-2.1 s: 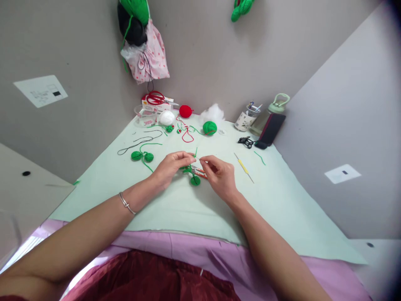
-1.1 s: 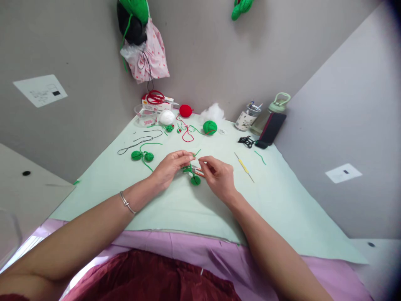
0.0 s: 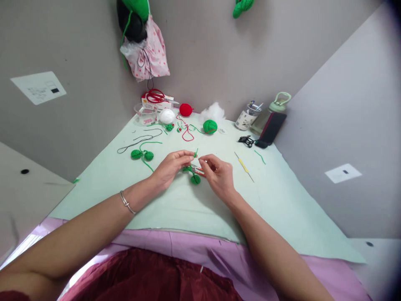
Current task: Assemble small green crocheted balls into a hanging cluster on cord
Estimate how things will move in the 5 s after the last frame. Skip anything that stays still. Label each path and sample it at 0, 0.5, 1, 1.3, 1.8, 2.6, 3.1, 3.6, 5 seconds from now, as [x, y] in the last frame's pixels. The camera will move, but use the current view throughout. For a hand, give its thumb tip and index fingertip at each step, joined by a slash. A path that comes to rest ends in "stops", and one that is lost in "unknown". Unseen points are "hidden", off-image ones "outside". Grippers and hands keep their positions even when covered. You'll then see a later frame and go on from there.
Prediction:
thin metal yarn needle: hidden hidden hidden hidden [200, 158] [208, 153] [215, 149] hidden hidden
left hand: [195, 159]/[196, 157] [197, 158]/[195, 158] [197, 159]/[194, 160] [195, 160]/[192, 163] [195, 154]/[194, 155] [198, 157]/[197, 163] [201, 162]/[199, 167] [203, 157]/[199, 174] [195, 160]/[202, 150]
right hand: [202, 161]/[199, 165] [201, 162]/[198, 165] [201, 161]/[198, 165] [201, 162]/[198, 164] [203, 159]/[202, 164] [209, 158]/[207, 161] [217, 152]/[215, 156] [214, 155]/[212, 159] [202, 163]/[196, 160]

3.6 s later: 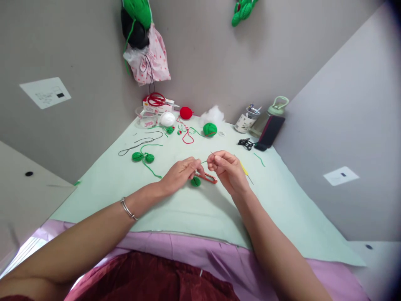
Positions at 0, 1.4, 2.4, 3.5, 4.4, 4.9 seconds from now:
left hand: [203, 159]/[200, 177] [195, 163]/[202, 153] [194, 166]/[200, 156] [192, 167]/[199, 160] [194, 160]/[193, 162] [195, 160]/[193, 162]
right hand: [214, 158]/[212, 162] [203, 165]/[197, 163] [202, 165]/[193, 162] [201, 166]/[195, 166] stops

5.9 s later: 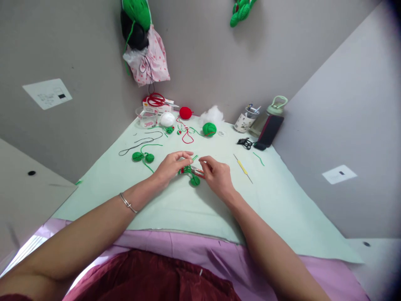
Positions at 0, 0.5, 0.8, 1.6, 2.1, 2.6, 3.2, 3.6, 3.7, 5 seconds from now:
green crocheted ball with loop: [195, 181] [195, 181] [195, 181] [195, 181] [195, 181] [196, 176] [190, 154] [192, 158] [191, 158] [182, 162]
small red-green crocheted piece with yarn tail: [183, 171] [187, 168] [187, 171] [187, 180] [196, 175] [217, 169] [215, 177] [213, 177] [213, 177] hidden
thin metal yarn needle: hidden [199, 161] [201, 159] hidden hidden hidden [210, 154] hidden hidden hidden
left hand: [194, 160]/[191, 163] [192, 151]/[193, 156] [197, 159]/[197, 163] [203, 165]/[201, 173] [203, 168]/[207, 166] [200, 182]/[201, 176] [187, 150]/[195, 151] [190, 155]/[196, 155] [190, 153]/[195, 155] [192, 152]/[191, 153]
right hand: [203, 164]/[198, 163] [200, 160]/[200, 165] [203, 159]/[203, 164] [205, 160]/[207, 162] [225, 148]/[227, 150] [232, 145]/[231, 145] [210, 157]/[212, 161] [204, 163]/[210, 165] [205, 161]/[211, 164] [209, 158]/[212, 162]

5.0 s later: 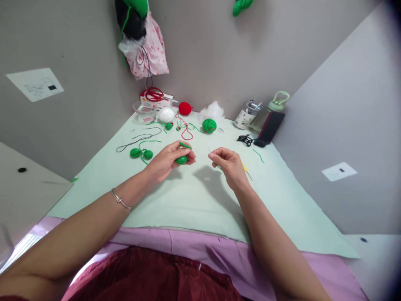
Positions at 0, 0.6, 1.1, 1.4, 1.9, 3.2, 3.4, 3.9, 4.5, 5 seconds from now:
green crocheted ball with loop: [181, 159] [188, 164] [193, 169] [196, 168] [194, 167] [195, 169] [197, 170] [197, 166] [197, 170] [195, 170]
left hand: [192, 149]/[191, 149] [200, 168]/[200, 168] [203, 159]/[203, 165] [202, 161]/[208, 165] [201, 160]/[205, 164] [203, 163]/[202, 164] [203, 165]/[202, 164] [202, 164]/[201, 162] [203, 164]/[203, 160] [204, 166]/[201, 165]
right hand: [209, 155]/[212, 159] [196, 165]/[201, 166] [209, 154]/[216, 159] [210, 153]/[217, 158] [210, 153]/[218, 158] [211, 154]/[218, 158] [211, 154]/[218, 158] [207, 155]/[213, 159] [211, 154]/[218, 158] [208, 155]/[215, 160]

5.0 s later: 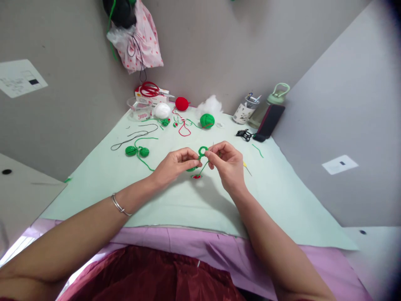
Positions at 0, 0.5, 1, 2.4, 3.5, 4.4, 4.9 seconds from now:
thin metal yarn needle: [213, 145] [212, 145] [211, 147] [201, 153] [200, 152] hidden hidden
left hand: [201, 162]/[198, 162] [198, 156]/[200, 162] [197, 155]/[201, 161] [197, 155]/[199, 161] [196, 153]/[195, 159] [200, 162]/[199, 166] [199, 161]/[197, 165]
right hand: [205, 151]/[212, 156] [208, 149]/[209, 155] [208, 150]/[211, 154] [204, 153]/[204, 155] [205, 154]/[198, 155] [198, 158]/[198, 161] [197, 160]/[200, 162]

